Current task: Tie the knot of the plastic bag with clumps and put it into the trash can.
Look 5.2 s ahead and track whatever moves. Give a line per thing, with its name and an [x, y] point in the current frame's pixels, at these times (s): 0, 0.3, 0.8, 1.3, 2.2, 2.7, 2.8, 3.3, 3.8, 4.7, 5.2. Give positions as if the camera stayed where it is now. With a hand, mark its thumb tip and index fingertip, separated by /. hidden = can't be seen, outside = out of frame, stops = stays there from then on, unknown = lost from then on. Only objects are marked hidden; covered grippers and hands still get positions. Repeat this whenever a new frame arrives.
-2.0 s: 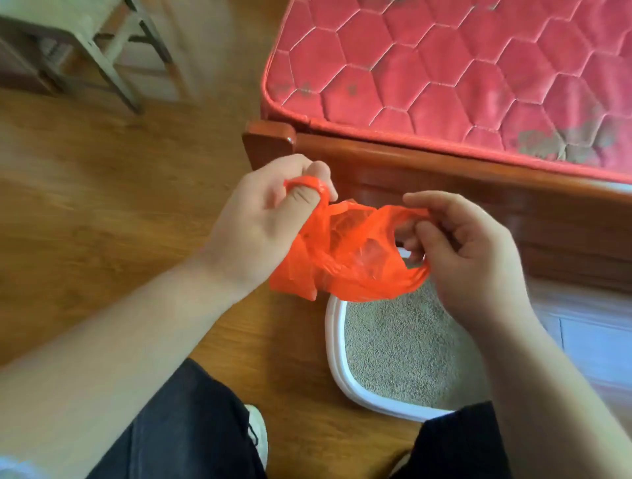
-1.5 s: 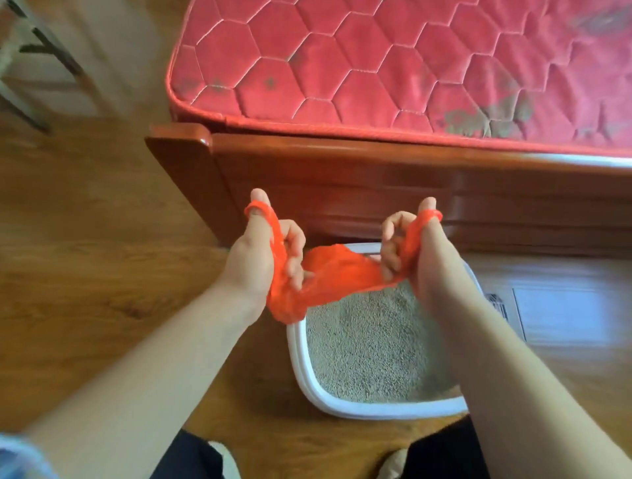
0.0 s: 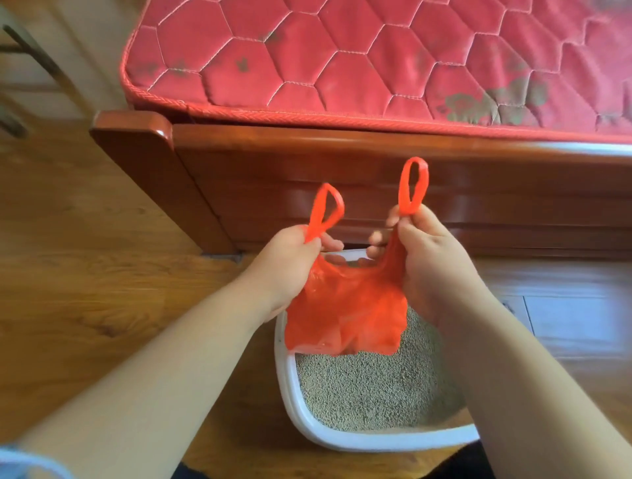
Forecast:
red plastic bag: [348, 301] [344, 273] [348, 303] [357, 284] [347, 279] [333, 283] [332, 278] [341, 233] [342, 287] [325, 259] [331, 272]
left hand: [315, 242]/[334, 249] [301, 194]/[329, 203] [320, 227]/[324, 231] [337, 213]/[350, 228] [366, 236]/[352, 267] [323, 217]/[317, 248] [320, 219]/[317, 233] [355, 229]/[351, 202] [348, 231]/[351, 225] [329, 223]/[339, 211] [334, 230]/[347, 225]
right hand: [398, 218]/[388, 224] [389, 220]/[371, 227] [394, 221]/[379, 230] [385, 230]/[369, 237] [355, 251]/[351, 267] [330, 258]/[357, 243] [333, 259]/[341, 241] [359, 235]/[349, 201] [354, 243]/[345, 238] [336, 242]/[343, 231] [345, 244]/[346, 260]

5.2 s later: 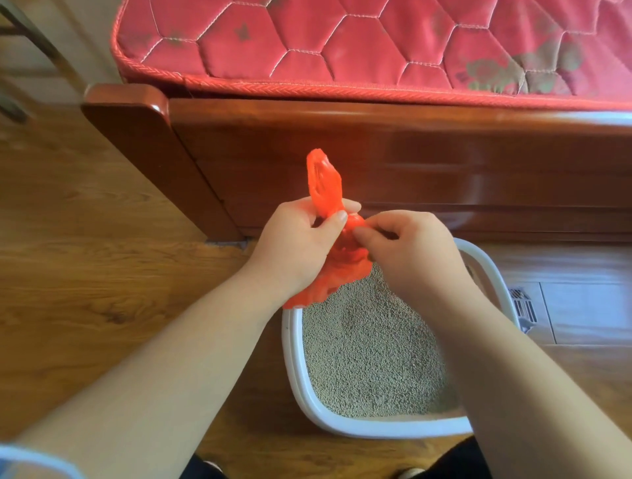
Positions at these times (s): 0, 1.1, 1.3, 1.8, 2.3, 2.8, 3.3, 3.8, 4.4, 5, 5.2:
red plastic bag: [341, 257] [348, 256] [355, 261] [314, 254] [321, 276] [349, 263] [346, 270] [336, 269] [346, 280] [346, 264] [339, 260]
left hand: [344, 211]/[357, 207] [355, 211]/[362, 211] [358, 208]/[357, 218] [272, 180]/[285, 193] [287, 194]/[302, 212] [292, 207]/[284, 150] [344, 255]/[323, 275] [336, 225]/[346, 238] [347, 268]/[348, 253] [355, 232]/[353, 208] [344, 222]/[351, 201]
right hand: [355, 227]/[357, 244] [366, 242]/[366, 218] [385, 240]/[362, 234] [370, 259]/[371, 272] [374, 296]/[367, 302] [377, 253]/[389, 264] [374, 261]/[386, 274] [348, 269]/[345, 281] [355, 245]/[351, 255] [366, 212]/[369, 223] [352, 240]/[346, 221]

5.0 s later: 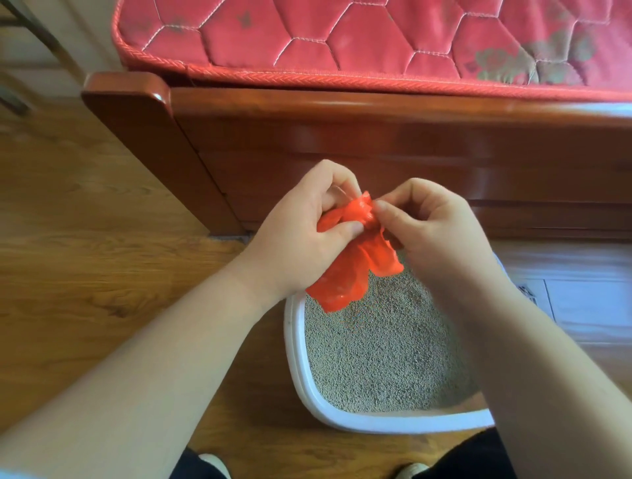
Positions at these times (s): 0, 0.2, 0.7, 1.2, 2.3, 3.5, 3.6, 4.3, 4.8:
red plastic bag: [351, 257] [344, 253] [352, 258] [357, 247] [350, 256] [349, 214] [320, 209] hidden hidden
left hand: [360, 225]/[358, 200] [349, 214]/[356, 193] [334, 216]/[346, 225] [341, 206]/[364, 211] [323, 219]/[333, 216] [365, 245]/[332, 169] [308, 299]/[304, 216] unknown
right hand: [372, 204]/[375, 215] [357, 233]/[351, 214] [395, 213]/[389, 186] [367, 210]/[364, 197] [397, 209]/[410, 246] [362, 229]/[354, 228] [349, 199]/[364, 216] unknown

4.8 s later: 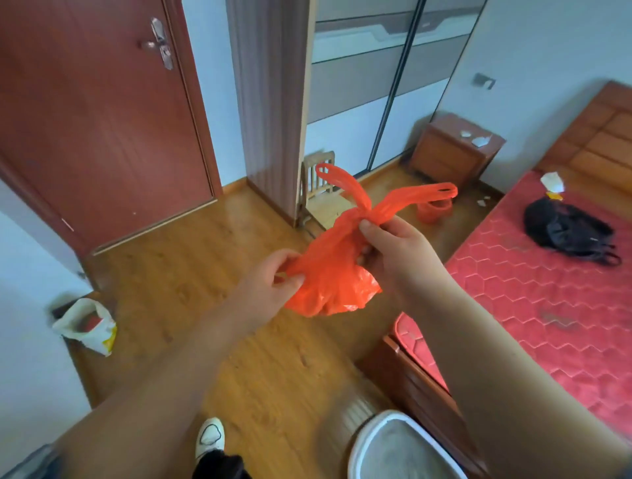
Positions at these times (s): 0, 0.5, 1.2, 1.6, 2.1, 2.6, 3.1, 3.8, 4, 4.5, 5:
red plastic bag: [336, 265] [257, 107] [332, 37] [385, 39] [442, 58] [488, 74] [488, 86] [463, 159] [449, 182] [440, 194] [446, 185]
left hand: [304, 275]/[306, 259] [236, 117]/[241, 110] [319, 42]/[322, 43] [374, 47]/[377, 45] [433, 61]/[435, 64] [474, 78]/[475, 80] [474, 93]/[476, 93] [452, 163]/[455, 164] [438, 184]/[443, 184] [433, 192]/[434, 194] [467, 140]/[465, 141]
right hand: [359, 226]/[348, 224] [286, 69]/[279, 72] [352, 8]/[347, 11] [406, 16]/[401, 15] [465, 37]/[461, 37] [507, 59]/[503, 59] [503, 78]/[500, 77] [472, 154]/[469, 158] [455, 180]/[454, 181] [444, 197]/[443, 198] [481, 148]/[480, 152]

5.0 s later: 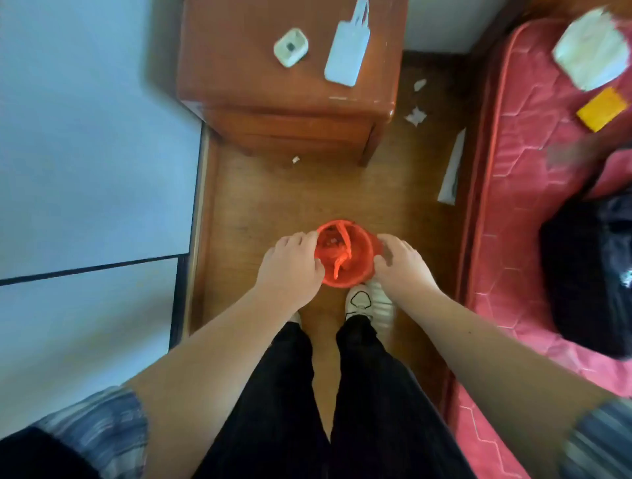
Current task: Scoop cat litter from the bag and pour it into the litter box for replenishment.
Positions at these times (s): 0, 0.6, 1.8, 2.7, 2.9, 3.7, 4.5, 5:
left hand: [316, 255]/[313, 230] [401, 198]/[373, 30] unknown

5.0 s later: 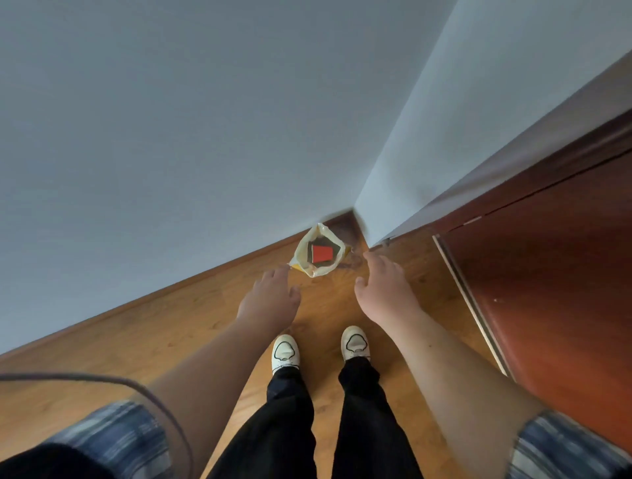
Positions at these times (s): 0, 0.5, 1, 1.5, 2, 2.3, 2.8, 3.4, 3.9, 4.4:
pale yellow cat litter bag: [320, 252] [320, 252] [322, 252] [317, 239] [151, 303] outside outside outside outside outside
left hand: [296, 285]/[287, 265] [302, 259]/[288, 256] [295, 259]/[299, 261] [256, 258]/[264, 263] outside outside unknown
right hand: [358, 275]/[365, 250] [334, 248]/[342, 241] [348, 247]/[346, 248] [373, 227]/[375, 236] [224, 231]/[258, 264] outside unknown

